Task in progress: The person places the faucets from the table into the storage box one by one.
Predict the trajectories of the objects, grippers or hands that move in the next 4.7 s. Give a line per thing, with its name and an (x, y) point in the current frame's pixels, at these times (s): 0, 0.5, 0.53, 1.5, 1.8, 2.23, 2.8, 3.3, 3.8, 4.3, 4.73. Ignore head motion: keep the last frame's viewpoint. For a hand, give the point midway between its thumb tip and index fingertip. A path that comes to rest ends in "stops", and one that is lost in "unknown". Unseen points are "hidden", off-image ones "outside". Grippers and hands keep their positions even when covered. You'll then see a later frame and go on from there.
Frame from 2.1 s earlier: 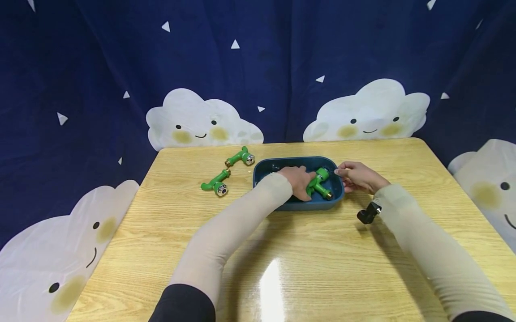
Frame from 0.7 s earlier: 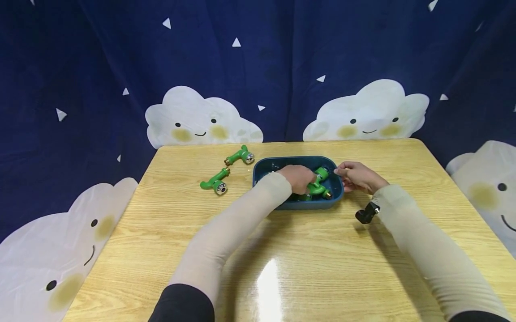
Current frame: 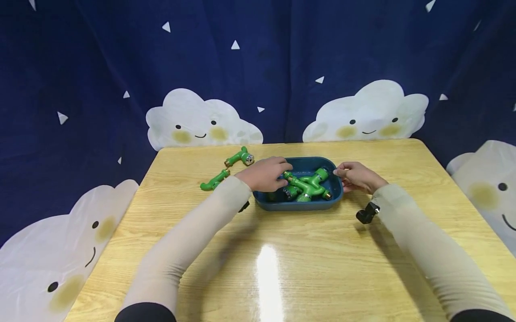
left hand: (293, 176) (281, 172) (280, 171) (236, 173) (229, 179) stops

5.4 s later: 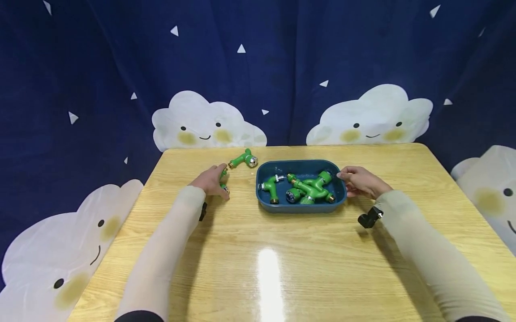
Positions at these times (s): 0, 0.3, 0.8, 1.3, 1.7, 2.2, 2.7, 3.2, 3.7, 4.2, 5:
green faucet: (223, 181) (224, 181) (222, 181) (223, 182) (223, 182) (220, 183) (223, 184) (226, 184) (232, 183) (244, 181) (268, 180)
left hand: (231, 180) (231, 181) (231, 183) (232, 183) (232, 184) (230, 185) (235, 183) (238, 182) (245, 181) (257, 177) (279, 177)

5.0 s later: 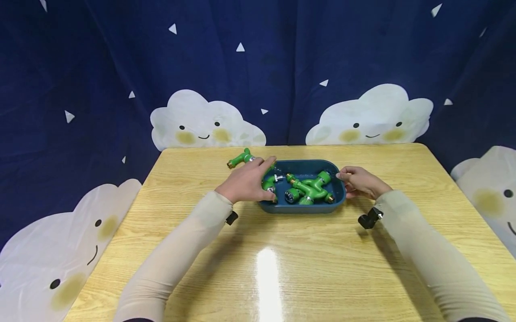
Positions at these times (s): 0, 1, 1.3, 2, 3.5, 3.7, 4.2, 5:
green faucet: (267, 181) (280, 189) stops
left hand: (278, 177) (287, 179) (292, 178) (292, 178) (291, 189) (291, 191) (292, 181) (286, 164)

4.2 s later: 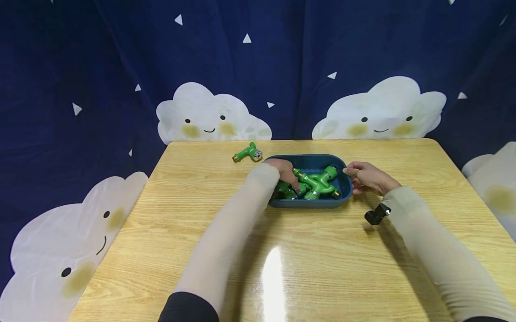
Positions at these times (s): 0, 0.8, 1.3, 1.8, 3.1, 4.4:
green faucet: (249, 152) (249, 152) (249, 152) (250, 151) (253, 153) (248, 170)
left hand: (298, 176) (292, 159) (268, 146) (255, 150) (258, 155) (249, 175)

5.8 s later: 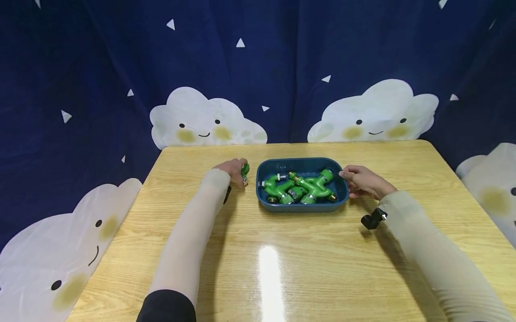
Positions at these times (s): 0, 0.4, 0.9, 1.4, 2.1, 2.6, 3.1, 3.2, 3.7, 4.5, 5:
green faucet: (244, 171) (244, 170) (245, 170) (244, 163) (245, 159) (247, 159) (252, 157) (253, 157) (262, 160) (272, 169) (282, 174)
left hand: (248, 174) (248, 173) (250, 173) (249, 164) (252, 159) (254, 157) (260, 158) (260, 158) (270, 160) (280, 169) (290, 175)

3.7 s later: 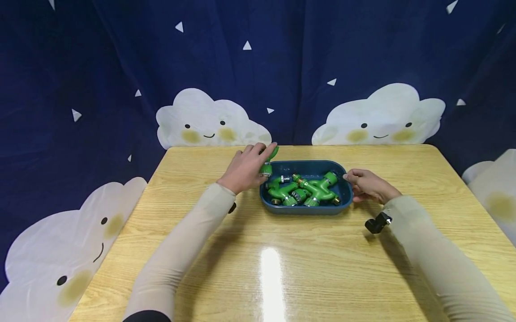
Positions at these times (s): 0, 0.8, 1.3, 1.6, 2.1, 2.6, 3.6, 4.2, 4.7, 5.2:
green faucet: (267, 161) (276, 171) (286, 176) (291, 179) (293, 182) (290, 186) (284, 184) stops
left hand: (274, 162) (284, 171) (294, 177) (297, 179) (299, 184) (292, 188) (274, 171) (263, 182) (266, 192) (265, 194)

